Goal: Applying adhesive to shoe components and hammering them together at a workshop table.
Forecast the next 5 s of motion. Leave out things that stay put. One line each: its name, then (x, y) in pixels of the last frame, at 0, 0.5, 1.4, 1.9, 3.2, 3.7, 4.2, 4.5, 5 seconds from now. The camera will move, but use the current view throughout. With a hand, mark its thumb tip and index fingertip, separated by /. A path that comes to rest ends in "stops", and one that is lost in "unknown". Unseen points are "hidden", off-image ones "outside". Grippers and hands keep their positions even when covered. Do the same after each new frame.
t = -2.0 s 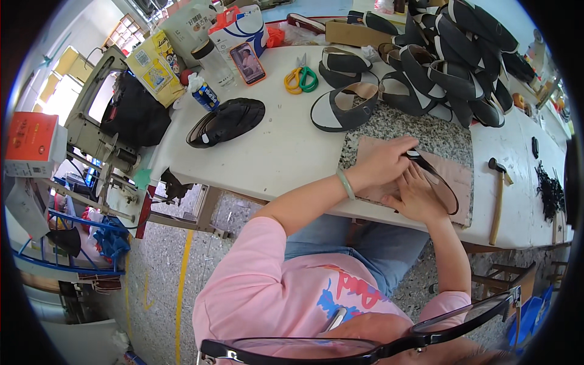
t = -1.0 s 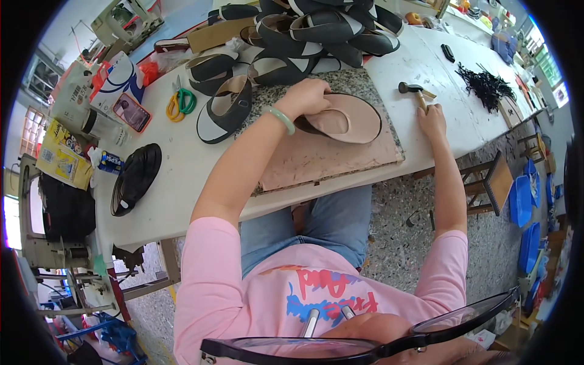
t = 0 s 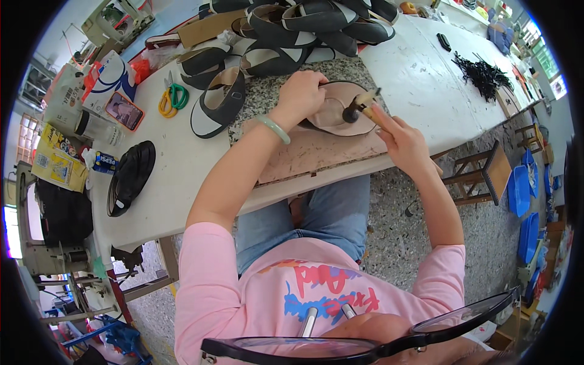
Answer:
wooden-handled hammer: (372, 112) (353, 120) (294, 131) (267, 145) (266, 128) (415, 84) (420, 79) (417, 100) (417, 100)
black and white shoe upper with beige lining: (338, 109) (343, 115) (280, 109) (239, 140) (206, 155) (102, 208) (127, 177) stops
left hand: (324, 91)/(324, 83) (317, 109)/(319, 101) (266, 140)/(253, 127) (254, 163)/(248, 149) (191, 179)/(194, 168) (120, 195)/(106, 191) (169, 144)/(159, 134) (229, 102)/(227, 95) (233, 116)/(231, 104)
right hand: (382, 131)/(376, 103) (371, 140)/(359, 111) (329, 148)/(311, 121) (311, 154)/(286, 133) (309, 135)/(292, 102) (413, 89)/(419, 81) (394, 73)/(399, 62) (253, 87)/(262, 93) (274, 76)/(272, 64)

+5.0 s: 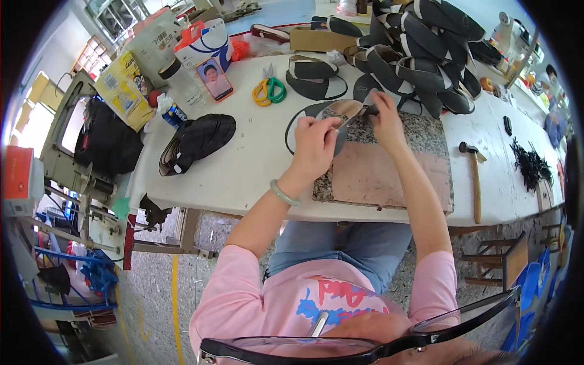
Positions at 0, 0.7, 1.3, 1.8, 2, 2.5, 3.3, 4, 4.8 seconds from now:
black and white shoe upper with beige lining: (324, 125) (320, 134) (322, 122) (407, 162) (395, 179) (394, 176) (390, 131) (386, 169) (390, 155)
left hand: (333, 133)/(336, 122) (328, 110)/(327, 101) (311, 95)/(315, 91) (372, 152)/(370, 135) (364, 164)/(363, 153) (369, 140)/(366, 145) (371, 149)/(385, 149) (340, 143)/(332, 126) (368, 176)/(365, 169)
right hand: (372, 112)/(374, 102) (353, 119)/(354, 115) (361, 88)/(362, 101) (366, 162)/(369, 151) (369, 167)/(367, 161) (367, 180)/(367, 180) (419, 162)/(414, 162) (397, 195)/(400, 185) (388, 181)/(395, 175)

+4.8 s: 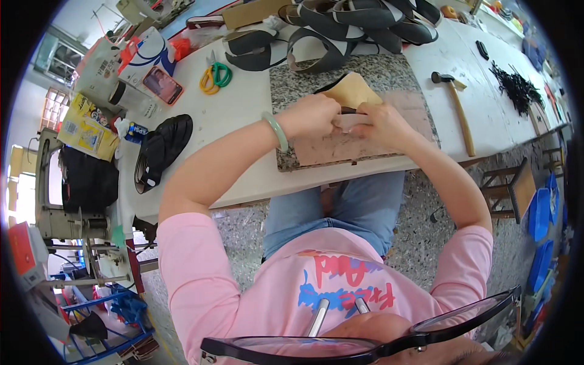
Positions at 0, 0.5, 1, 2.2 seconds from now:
black and white shoe upper with beige lining: (349, 102) (347, 100) (332, 99) (341, 100)
right hand: (356, 130)/(364, 122) (352, 130)/(360, 123) (360, 141)/(356, 136) (368, 140)/(362, 134)

